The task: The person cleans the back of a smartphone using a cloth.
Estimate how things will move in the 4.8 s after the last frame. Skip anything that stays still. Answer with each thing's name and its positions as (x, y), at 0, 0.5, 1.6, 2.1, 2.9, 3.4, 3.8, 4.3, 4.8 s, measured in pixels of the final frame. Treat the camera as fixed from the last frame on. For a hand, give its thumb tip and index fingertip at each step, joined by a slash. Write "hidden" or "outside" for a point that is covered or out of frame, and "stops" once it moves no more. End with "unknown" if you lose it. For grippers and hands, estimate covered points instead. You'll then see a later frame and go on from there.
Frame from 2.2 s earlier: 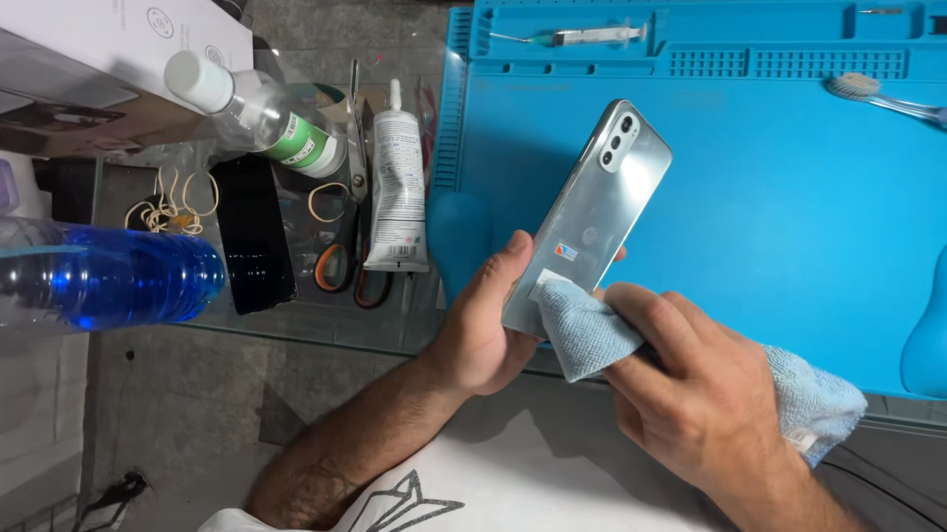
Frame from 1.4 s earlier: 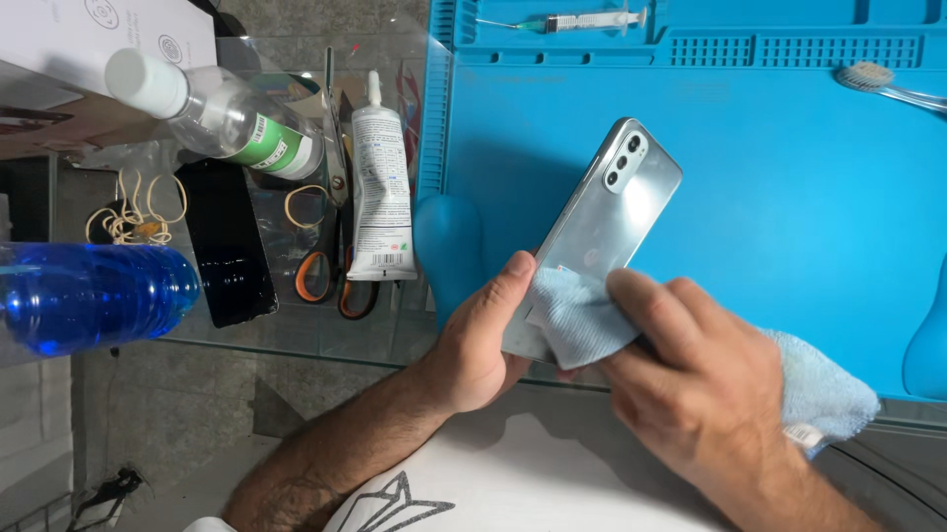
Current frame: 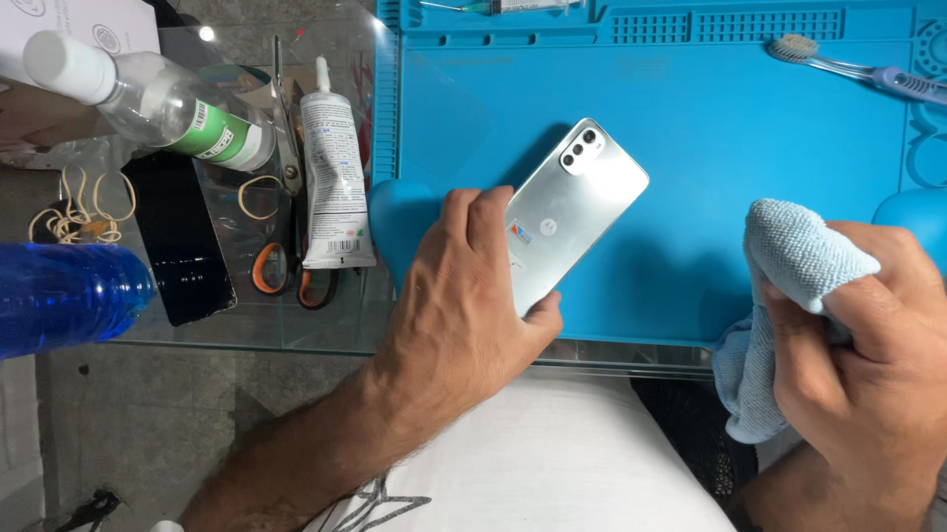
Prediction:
silver smartphone: (559, 222) (554, 212) hidden hidden (496, 279) (579, 260) (555, 244) (549, 234) (559, 227)
light blue cloth: (796, 263) (699, 281) hidden hidden (561, 234) (619, 220) (687, 250) (662, 312) (689, 299)
left hand: (558, 311)/(510, 203) (533, 288)/(501, 185) (488, 421)/(460, 343) (174, 529)/(165, 501) (448, 383)/(396, 237) (539, 338)/(515, 220) (535, 321)/(499, 211) (519, 292)/(494, 205) (540, 298)/(494, 193)
right hand: (784, 282)/(775, 269) (721, 299)/(710, 307) unknown

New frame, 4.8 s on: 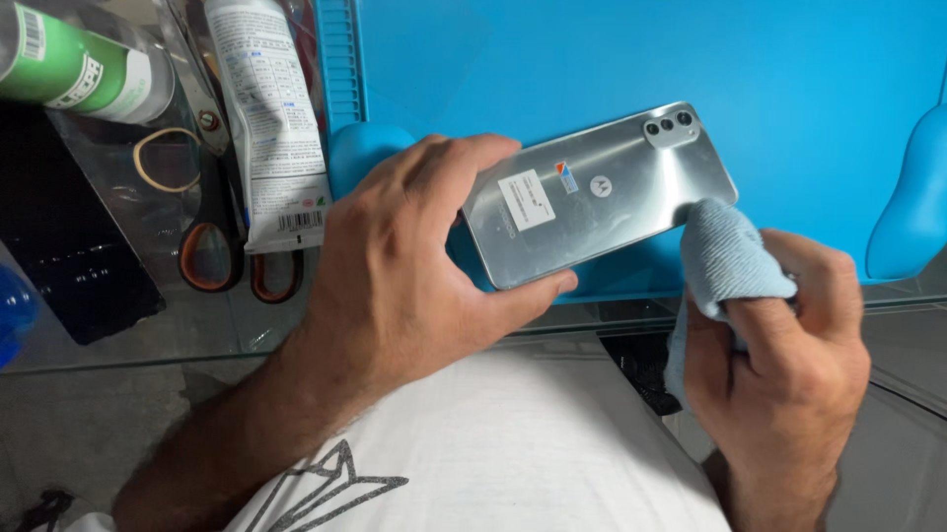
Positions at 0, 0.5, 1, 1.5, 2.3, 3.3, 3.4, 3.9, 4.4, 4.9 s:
silver smartphone: (596, 194) (609, 189) (591, 212) (581, 202) (587, 202) (594, 197) (594, 198) (601, 196) stops
light blue cloth: (728, 263) (766, 231) (694, 275) (598, 319) (668, 280) (633, 282) (685, 252) (682, 256) (655, 276) (628, 288)
left hand: (569, 284)/(509, 152) (573, 282)/(513, 179) (558, 276)/(519, 178) (541, 254)/(508, 175) (543, 258)/(511, 176) (540, 254)/(517, 171) (545, 259)/(518, 173) (554, 262)/(520, 169) (555, 262)/(517, 167) (553, 254)/(522, 170)
right hand: (721, 297)/(711, 251) (730, 234)/(750, 221) (719, 317)/(685, 282) (650, 344)/(620, 346) (680, 332)/(655, 307) (688, 310)/(653, 297) (702, 306)/(661, 281) (705, 306)/(676, 315) (692, 317)/(678, 337) (706, 320)/(676, 328)

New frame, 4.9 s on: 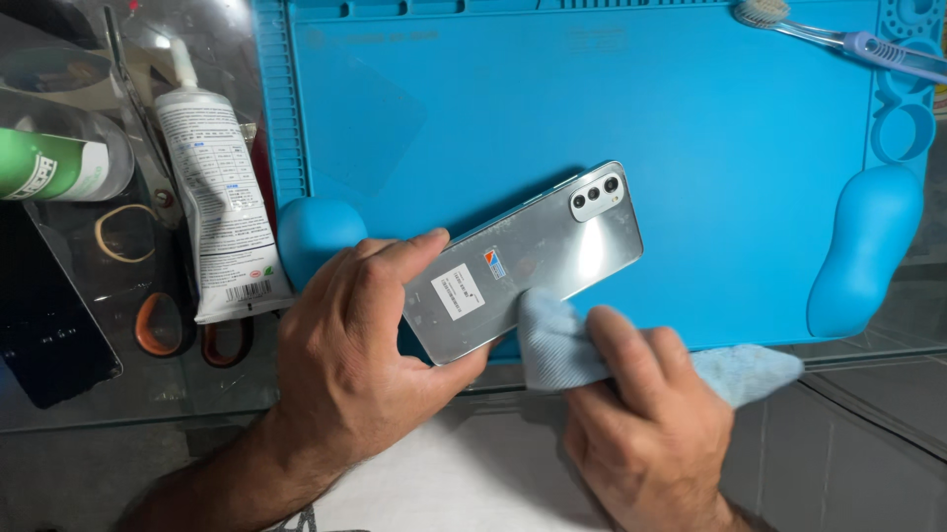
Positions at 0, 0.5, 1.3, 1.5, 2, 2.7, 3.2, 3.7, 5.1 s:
silver smartphone: (521, 263) (522, 263) (500, 277) (503, 275) (508, 272) (498, 281) (491, 279) (504, 274) (453, 265)
light blue cloth: (562, 344) (597, 324) (588, 351) (574, 339) (539, 343) (547, 341) (518, 348) (541, 341) (491, 289)
left hand: (482, 316)/(434, 246) (477, 319)/(431, 245) (486, 338)/(420, 255) (497, 340)/(416, 262) (502, 342)/(422, 263) (512, 353)/(418, 270) (509, 359)/(419, 274) (505, 342)/(421, 269) (465, 310)/(401, 233)
right hand: (637, 377)/(607, 386) (633, 351)/(609, 360) (620, 342)/(613, 367) (605, 333)/(638, 377) (560, 335)/(575, 335) (549, 348)/(557, 324) (546, 349)/(543, 318) (551, 342)/(547, 312) (517, 295)/(522, 306)

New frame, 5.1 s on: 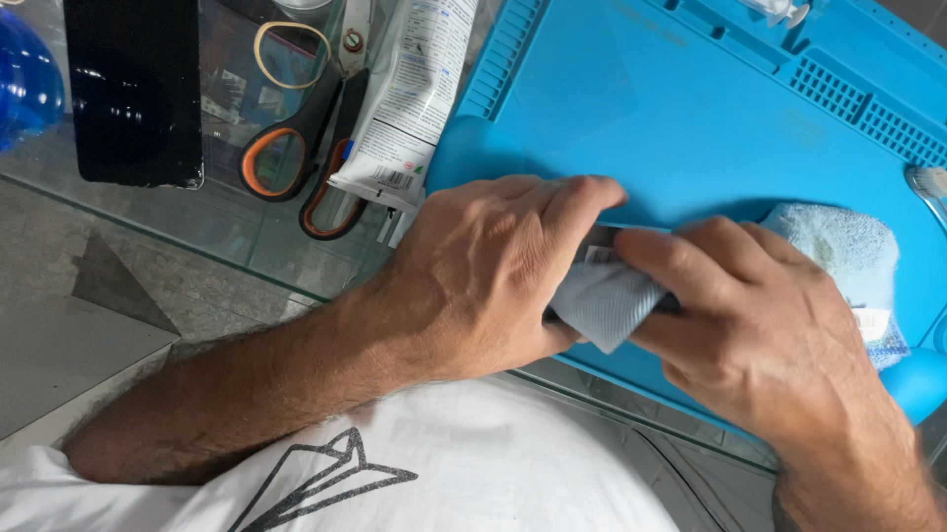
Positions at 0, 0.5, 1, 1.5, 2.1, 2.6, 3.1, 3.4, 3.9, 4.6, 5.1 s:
silver smartphone: (629, 266) (624, 273) (655, 288) (665, 293) (663, 296) (668, 291) (671, 292) (668, 288) (670, 290) (653, 293) (641, 296)
light blue cloth: (610, 300) (612, 288) (676, 405) (634, 384) (704, 372) (875, 423) (907, 419) (910, 388) (914, 385) (929, 373) (935, 342)
left hand: (596, 308)/(613, 215) (596, 336)/(582, 249) (548, 337)/(598, 257) (563, 342)/(596, 240) (562, 338)/(582, 250) (560, 348)/(602, 245) (565, 344)/(616, 236) (561, 342)/(614, 236) (569, 339)/(615, 236) (549, 345)/(601, 238) (544, 369)/(594, 241)
right hand: (632, 317)/(635, 329) (641, 309)/(640, 314) (694, 430)/(696, 433) (664, 401)/(646, 415) (708, 417)/(703, 440) (724, 426)/(704, 424) (741, 401)/(727, 380) (774, 395)/(757, 373) (773, 396)/(754, 375) (820, 383)/(792, 352) (823, 355)/(790, 317)

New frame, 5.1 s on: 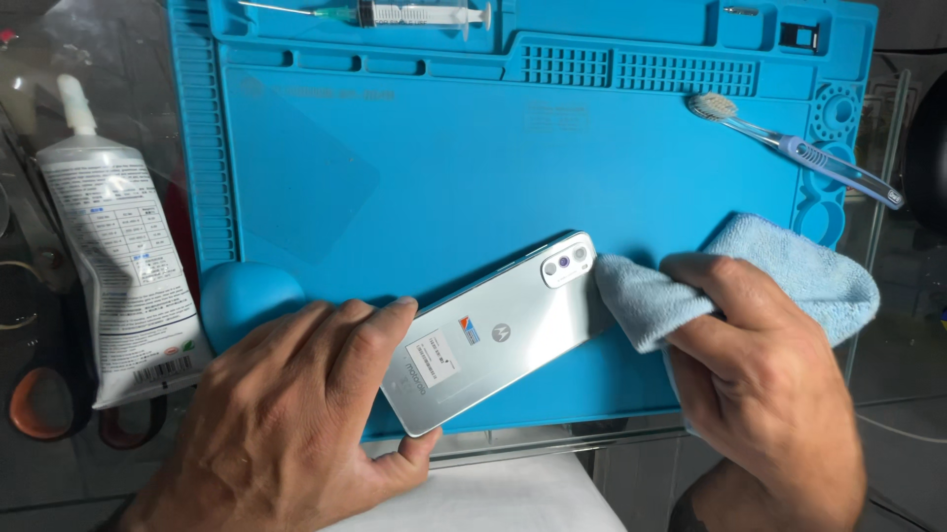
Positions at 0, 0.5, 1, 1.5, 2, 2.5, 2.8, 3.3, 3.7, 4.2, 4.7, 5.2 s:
silver smartphone: (493, 332) (495, 336) (497, 339) (498, 336) (497, 337) (494, 335) (495, 337) (493, 337) (497, 338) (491, 340) (479, 345) (474, 340)
light blue cloth: (769, 273) (767, 266) (768, 260) (771, 244) (758, 232) (771, 225) (663, 249) (639, 246) (609, 262) (610, 246) (580, 268) (524, 295)
purple toothbrush: (792, 148) (792, 148) (792, 148) (792, 148) (792, 148) (792, 148) (775, 135) (741, 96) (708, 94) (625, 107) stops
left hand: (433, 442)/(409, 313) (450, 426)/(406, 319) (452, 419)/(407, 318) (453, 416)/(408, 316) (453, 426)/(407, 322) (453, 431)/(408, 319) (452, 427)/(407, 319) (455, 429)/(409, 315) (458, 434)/(407, 317) (458, 438)/(409, 317) (451, 428)/(390, 324) (451, 431)/(384, 339)
right hand: (682, 321)/(638, 295) (689, 323)/(646, 306) (687, 328)/(645, 316) (699, 300)/(649, 294) (701, 298)/(664, 301) (720, 297)/(687, 303) (692, 247)/(656, 258) (673, 243)/(631, 262) (660, 239)/(616, 260) (629, 246)/(597, 261) (612, 256)/(581, 286) (591, 291)/(570, 308)

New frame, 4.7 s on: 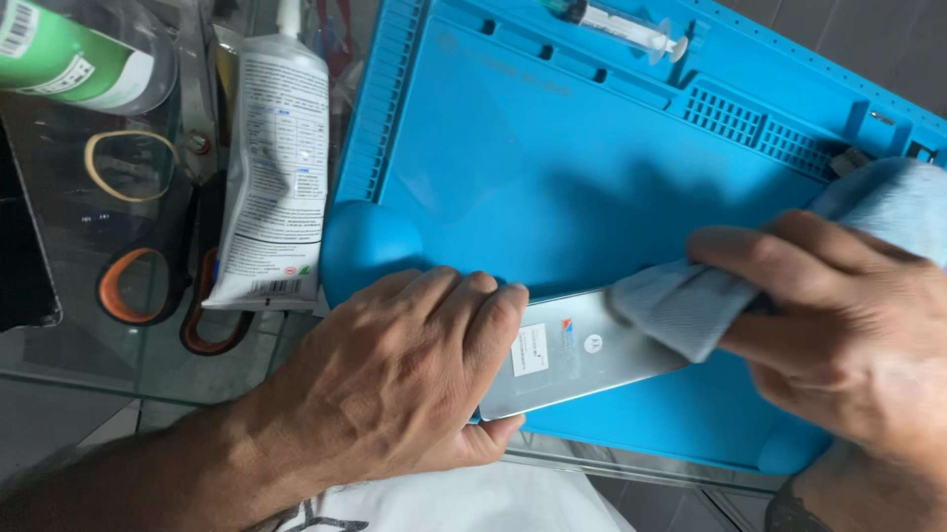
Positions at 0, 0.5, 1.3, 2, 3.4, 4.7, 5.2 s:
silver smartphone: (586, 350) (583, 344) (592, 341) (597, 339) (599, 323) (595, 339) (593, 336)
light blue cloth: (687, 304) (617, 314) (819, 474) (780, 479) (742, 470) (729, 429) (720, 449)
left hand: (526, 422)/(510, 306) (525, 424)/(501, 319) (522, 422)/(519, 311) (525, 415)/(520, 311) (519, 426)/(498, 327) (538, 409)/(512, 315) (525, 409)/(507, 321)
right hand: (723, 302)/(685, 321) (687, 328)/(664, 339) (638, 424)/(615, 405) (629, 435)/(615, 400) (587, 416)/(574, 429) (557, 423)/(551, 450) (552, 433)/(540, 467)

